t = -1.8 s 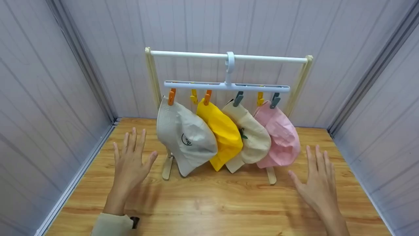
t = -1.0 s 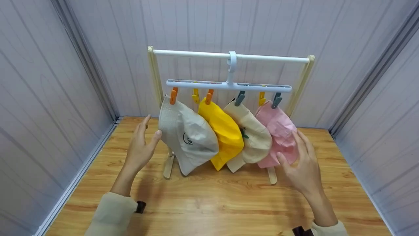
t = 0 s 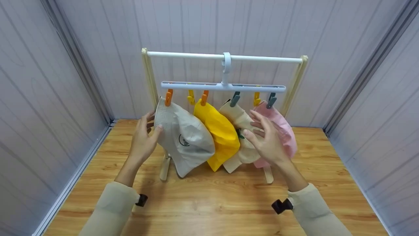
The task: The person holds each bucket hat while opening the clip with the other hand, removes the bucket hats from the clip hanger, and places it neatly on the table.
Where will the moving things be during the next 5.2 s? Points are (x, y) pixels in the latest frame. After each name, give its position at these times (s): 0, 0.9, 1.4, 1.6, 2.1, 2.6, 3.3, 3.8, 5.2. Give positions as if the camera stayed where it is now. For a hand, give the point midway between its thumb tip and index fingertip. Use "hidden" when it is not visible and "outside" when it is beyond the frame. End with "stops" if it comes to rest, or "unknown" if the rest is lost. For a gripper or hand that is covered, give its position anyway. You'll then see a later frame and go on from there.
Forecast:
right hand: (245, 120) (215, 112) (203, 111) (198, 110) (187, 108) (177, 108) (171, 101) (167, 94) (166, 92)

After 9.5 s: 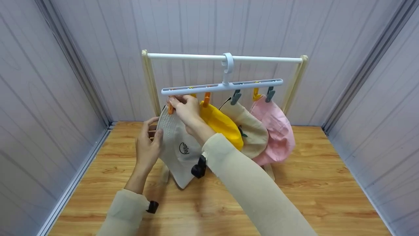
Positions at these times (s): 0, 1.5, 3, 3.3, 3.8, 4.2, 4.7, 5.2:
light grey Smile bucket hat: (181, 146) (179, 152) stops
left hand: (158, 122) (155, 127) stops

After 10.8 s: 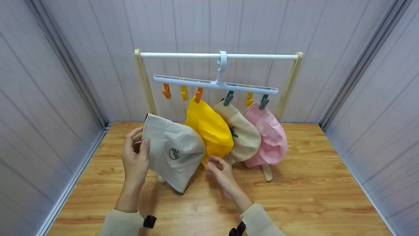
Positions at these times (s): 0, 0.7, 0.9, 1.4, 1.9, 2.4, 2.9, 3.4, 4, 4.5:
light grey Smile bucket hat: (173, 151) (174, 151) (174, 152) (174, 151) (174, 151) (174, 152) (174, 152) (173, 154) (171, 157) (166, 160)
left hand: (143, 133) (143, 134) (143, 134) (143, 134) (142, 134) (141, 133) (139, 136) (136, 140) (130, 147) (125, 153)
right hand: (206, 159) (201, 161) (201, 161) (199, 163) (195, 167) (195, 168) (197, 167) stops

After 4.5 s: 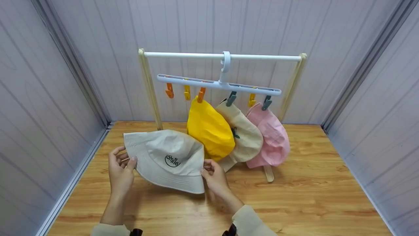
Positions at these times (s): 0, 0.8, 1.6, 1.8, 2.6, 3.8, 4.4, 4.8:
light grey Smile bucket hat: (168, 159) (163, 163) (156, 166) (153, 167) (142, 172) (132, 182) (129, 182) (128, 182)
left hand: (127, 151) (121, 159) (114, 165) (111, 166) (101, 172) (92, 180) (89, 184) (88, 185)
right hand: (199, 165) (194, 164) (187, 165) (185, 166) (174, 168) (164, 178) (160, 178) (160, 180)

